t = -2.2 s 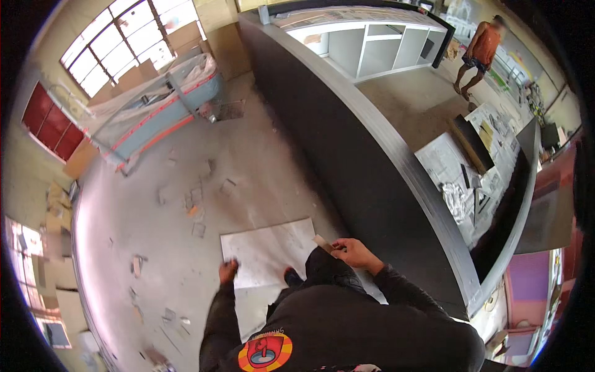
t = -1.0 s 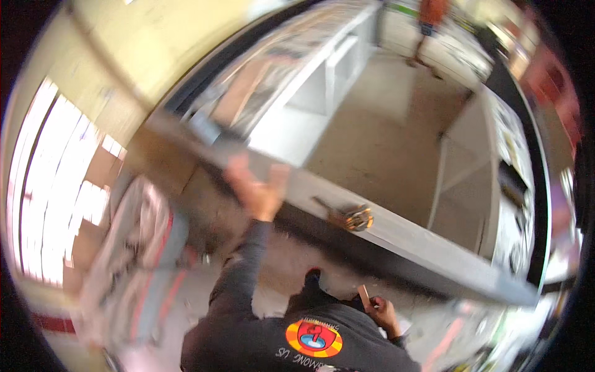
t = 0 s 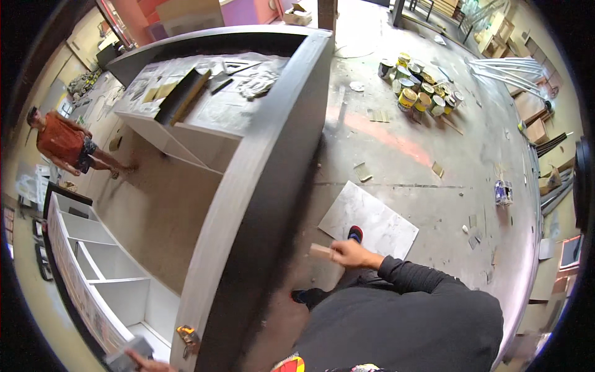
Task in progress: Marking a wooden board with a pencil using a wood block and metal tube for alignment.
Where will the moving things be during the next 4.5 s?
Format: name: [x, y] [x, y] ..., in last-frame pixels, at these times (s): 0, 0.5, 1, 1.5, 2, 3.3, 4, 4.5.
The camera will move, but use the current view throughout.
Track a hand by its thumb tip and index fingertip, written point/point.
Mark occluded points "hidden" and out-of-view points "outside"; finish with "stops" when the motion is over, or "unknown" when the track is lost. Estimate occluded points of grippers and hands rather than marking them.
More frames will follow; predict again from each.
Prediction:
small flat wood block: [323, 252] [353, 139] [348, 55] [313, 40] [336, 41] [311, 46] stops
square metal tube: [128, 355] [243, 142] [290, 59] [279, 35] [317, 25] [336, 27] [329, 27] [326, 23]
left hand: [136, 346]/[121, 352] [252, 151]/[233, 137] [298, 67]/[282, 63] [286, 40]/[272, 41] [330, 33]/[310, 30] [321, 49]/[307, 43] [323, 52]/[298, 39] [327, 47]/[300, 38]
right hand: [331, 253]/[331, 250] [361, 146]/[358, 144] [358, 60]/[357, 59] [319, 44]/[322, 41] [335, 47]/[317, 36] [342, 37]/[336, 36] [337, 39]/[320, 32] [331, 35]/[317, 27]

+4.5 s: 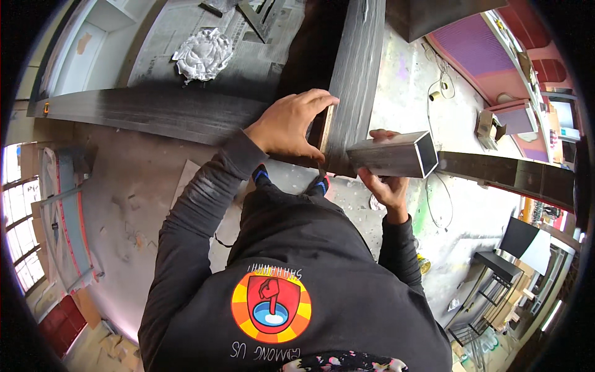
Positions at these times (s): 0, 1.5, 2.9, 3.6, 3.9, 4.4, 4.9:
small flat wood block: [326, 128] [319, 127] [320, 128] [321, 128] [318, 126] [308, 141] [310, 143]
square metal tube: [393, 155] [345, 128] [383, 161] [350, 127] [343, 125] [324, 116] [326, 119]
left hand: [323, 157]/[338, 96] [309, 150]/[334, 99] [310, 153]/[333, 98] [310, 149]/[336, 99] [307, 150]/[330, 99] [301, 151]/[325, 111] [304, 147]/[330, 105]
right hand: [360, 166]/[382, 134] [358, 156]/[395, 108] [358, 172]/[365, 153] [344, 148]/[354, 116] [358, 154]/[372, 124] [338, 146]/[348, 116] [337, 147]/[345, 114]

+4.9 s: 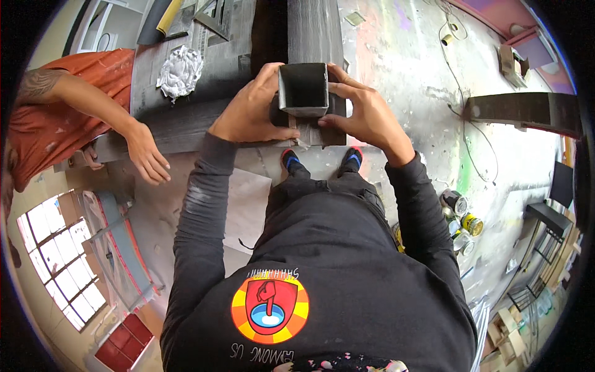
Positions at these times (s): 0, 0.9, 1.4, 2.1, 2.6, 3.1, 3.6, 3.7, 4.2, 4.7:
small flat wood block: [292, 122] [292, 93] [282, 98] [274, 103] [272, 108] [261, 98] [241, 101] [254, 94] [263, 93] [264, 107]
square metal tube: [303, 92] [318, 106] [287, 130] [275, 136] [273, 148] [253, 128] [233, 123] [246, 113] [260, 112] [263, 130]
left hand: [292, 128]/[300, 77] [338, 141]/[272, 102] [322, 131]/[266, 127] [308, 133]/[282, 130] [304, 136]/[290, 134] [288, 121]/[255, 120] [267, 116]/[238, 116] [276, 116]/[248, 118] [287, 116]/[258, 117] [288, 130]/[260, 128]
right hand: [326, 117]/[324, 80] [340, 130]/[325, 84] [310, 44]/[300, 43] [287, 83]/[267, 82] [292, 29]/[273, 34] [420, 108]/[415, 108] [406, 147]/[403, 144] [415, 144]/[411, 142] [396, 126]/[395, 123] [352, 95]/[352, 91]

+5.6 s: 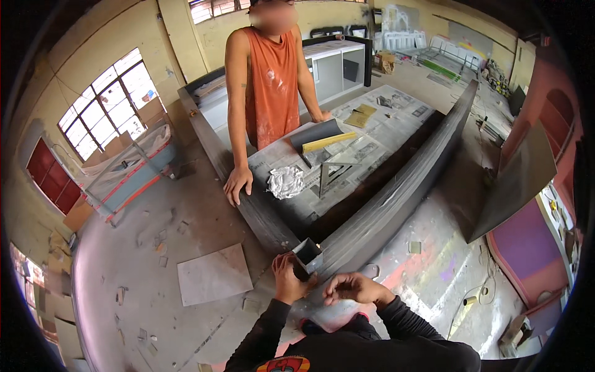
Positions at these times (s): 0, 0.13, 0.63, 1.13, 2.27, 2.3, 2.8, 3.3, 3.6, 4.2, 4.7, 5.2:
square metal tube: [308, 256] [309, 257] [300, 260] [296, 265] stops
thin metal marking blade: hidden [337, 267] [330, 239] [326, 244] [327, 246] stops
right hand: [333, 294]/[327, 291] [335, 268]/[331, 264] [324, 239]/[322, 236] [323, 243]/[320, 242] [324, 246]/[321, 244] stops

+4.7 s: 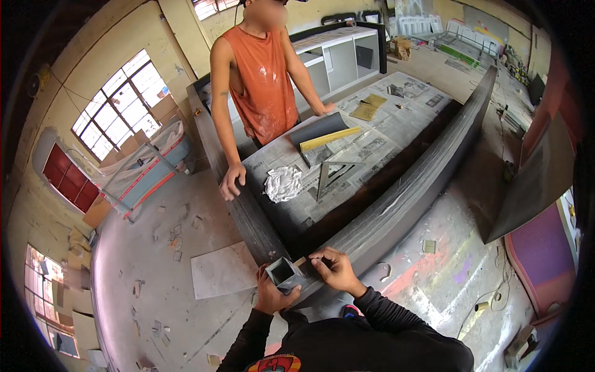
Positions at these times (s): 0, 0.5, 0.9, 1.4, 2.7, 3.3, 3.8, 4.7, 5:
left hand: [298, 285]/[287, 265] [298, 284]/[288, 266] [298, 284]/[289, 266] [292, 293]/[281, 263] [102, 265]/[85, 251] unknown

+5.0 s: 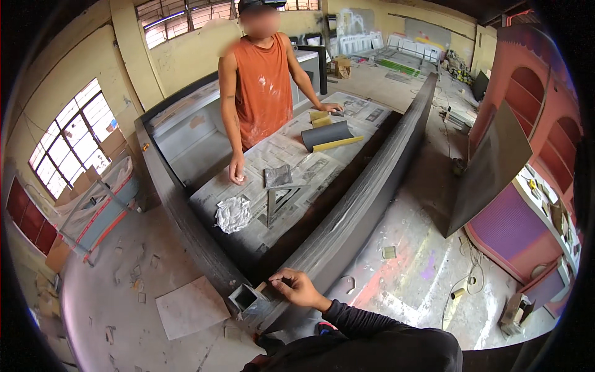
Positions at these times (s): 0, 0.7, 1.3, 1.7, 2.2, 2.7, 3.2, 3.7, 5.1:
left hand: [273, 354]/[268, 353] [276, 358]/[271, 354] [275, 358]/[270, 353] [274, 357]/[269, 354] [239, 345]/[237, 344] [226, 310]/[223, 289] [271, 316]/[255, 280] [271, 310]/[251, 286] [272, 309]/[252, 287]
right hand: [273, 280]/[271, 278] [273, 280]/[270, 278] [272, 280]/[269, 279] [272, 279]/[269, 278] [275, 282]/[272, 279] [306, 268]/[303, 266] [301, 326]/[297, 330] [308, 277]/[303, 276] [292, 258]/[292, 261]

